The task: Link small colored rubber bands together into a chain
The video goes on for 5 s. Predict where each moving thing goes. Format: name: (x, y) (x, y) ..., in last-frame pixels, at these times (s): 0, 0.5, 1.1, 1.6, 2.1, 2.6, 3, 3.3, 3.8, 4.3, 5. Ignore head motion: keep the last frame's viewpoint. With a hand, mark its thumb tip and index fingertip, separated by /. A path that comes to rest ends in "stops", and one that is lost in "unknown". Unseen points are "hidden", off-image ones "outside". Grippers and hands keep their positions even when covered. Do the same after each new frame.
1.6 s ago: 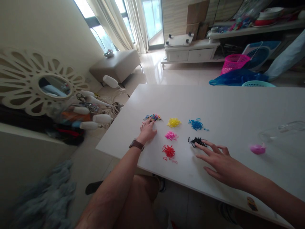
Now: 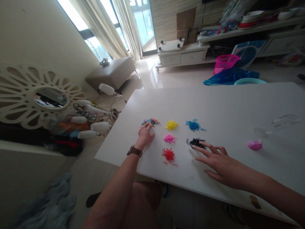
left hand: (153, 134)/(153, 128) (153, 135)/(152, 126) (149, 129)/(150, 124) (151, 131)/(153, 129) (154, 133)/(156, 129) (153, 133)/(155, 129) (151, 130)/(153, 129) (151, 132)/(153, 131) (160, 129)/(162, 129) (166, 151)/(171, 153) (166, 143)/(173, 139)
right hand: (207, 168)/(196, 163) (203, 168)/(190, 151) (205, 164)/(206, 135) (228, 141)/(221, 122) (242, 133)/(230, 125) (242, 134)/(227, 127) (242, 135)/(226, 128) (240, 137)/(225, 131) (235, 142)/(223, 137) (235, 143)/(232, 142) (235, 143)/(232, 143)

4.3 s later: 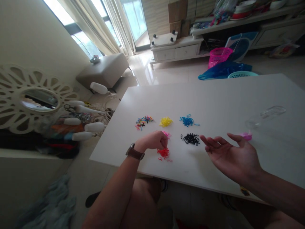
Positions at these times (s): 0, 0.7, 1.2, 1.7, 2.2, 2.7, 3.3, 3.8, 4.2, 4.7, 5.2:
small bunch of dark rubber bands: hidden hidden hidden hidden (141, 124) (148, 126) (167, 132) (169, 133) (165, 133) (162, 133) (168, 134)
left hand: (160, 148)/(165, 150) (161, 140)/(168, 136) (154, 127)/(157, 125) (147, 130)/(146, 126) (143, 125)/(145, 123) (149, 125)/(149, 125) (167, 135)/(168, 129) (169, 136)/(171, 131) (164, 136)/(166, 133) (162, 137)/(164, 133) (168, 137)/(170, 133)
right hand: (225, 136)/(223, 135) (225, 136)/(223, 136) (227, 136)/(228, 142) (226, 136)/(235, 151) (206, 137)/(212, 149) (181, 114)/(180, 115) (176, 134)/(177, 132) (173, 135)/(173, 135) (171, 134)/(172, 135) (167, 137)/(167, 133) (173, 135)/(172, 135)

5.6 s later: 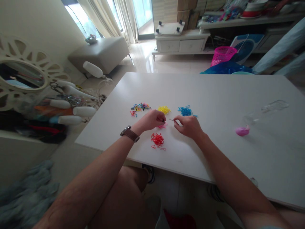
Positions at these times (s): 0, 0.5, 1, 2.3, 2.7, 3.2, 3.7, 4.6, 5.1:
small bunch of dark rubber bands: (164, 122) (163, 122) (166, 124) (167, 124) (168, 124) (170, 124) (180, 126) hidden hidden
black rubber band: (172, 120) (183, 126) hidden hidden hidden hidden hidden hidden hidden
left hand: (163, 124)/(165, 123) (162, 125)/(164, 125) (165, 126)/(166, 127) (164, 125)/(168, 125) (167, 126)/(170, 126) (170, 126)/(172, 125) (166, 123)/(168, 122) (135, 114)/(136, 112) (135, 117)/(135, 116)
right hand: (176, 122)/(175, 122) (186, 125)/(186, 125) (174, 127)/(170, 122) (178, 127)/(178, 126) (172, 127)/(171, 126) (172, 128)/(171, 124) (181, 124)/(181, 124) (176, 126)/(176, 128) (175, 127)/(176, 129)

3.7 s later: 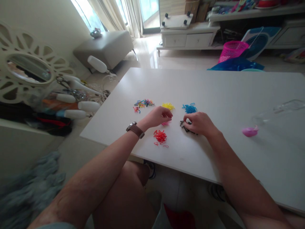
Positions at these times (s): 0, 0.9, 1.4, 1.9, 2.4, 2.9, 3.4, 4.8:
small bunch of red and pink rubber bands: hidden (137, 108) (138, 109) (145, 107) (174, 114) (177, 112) (174, 114) (171, 115)
left hand: (170, 120)/(172, 119) (139, 110)/(139, 108) (138, 113)/(139, 112) (147, 109)/(146, 109) (178, 116)/(176, 117) (179, 116)/(178, 113) (174, 117)/(174, 115) (172, 119)/(171, 116)
right hand: (185, 122)/(185, 122) (180, 124)/(180, 126) (179, 125)/(179, 127) (178, 124)/(178, 125) (178, 118)/(172, 115) (181, 115)/(177, 115) (193, 107)/(193, 107) (170, 138)/(167, 139)

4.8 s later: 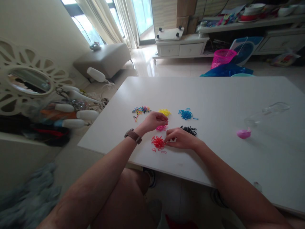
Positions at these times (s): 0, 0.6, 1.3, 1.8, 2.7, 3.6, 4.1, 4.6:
small bunch of red and pink rubber bands: (167, 121) (169, 124) (163, 139) hidden hidden hidden hidden hidden
black rubber band: hidden hidden hidden hidden (135, 117) (137, 117) (139, 120) (163, 125)
left hand: (168, 124)/(167, 121) (170, 124)/(169, 122) (163, 122)/(163, 122) (161, 123)/(162, 123) (133, 120)/(133, 116) (136, 120)/(136, 120) (138, 122)/(139, 120) (163, 128)/(163, 124)
right hand: (167, 143)/(165, 145) (169, 127)/(169, 127) (167, 139)/(167, 140) (166, 146)/(164, 148) (164, 140)/(164, 138) (165, 140)/(164, 139) (165, 139)/(165, 139) (167, 128)/(167, 128)

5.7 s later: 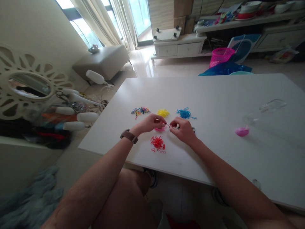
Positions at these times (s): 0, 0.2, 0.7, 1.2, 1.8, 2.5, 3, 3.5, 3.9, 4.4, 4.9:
black rubber band: (167, 125) (167, 124) (163, 121) (181, 117) (180, 125) hidden hidden hidden hidden hidden hidden
red rubber band: hidden hidden hidden hidden (164, 122) (169, 125) (165, 136) (162, 141) hidden hidden hidden
left hand: (165, 126)/(166, 126) (165, 125)/(165, 126) (159, 120)/(158, 121) (164, 122)/(163, 123) (165, 118)/(165, 123) (170, 125)/(172, 124) (165, 119)/(165, 117) (162, 116)/(158, 115) (161, 112)/(157, 111) (142, 108)/(144, 108) (137, 119)/(136, 117)
right hand: (171, 126)/(171, 128) (170, 126)/(171, 128) (170, 127)/(171, 128) (181, 117)/(181, 118) (181, 124)/(181, 127) (170, 126)/(170, 127) (166, 137)/(167, 139) (164, 143)/(164, 142) stops

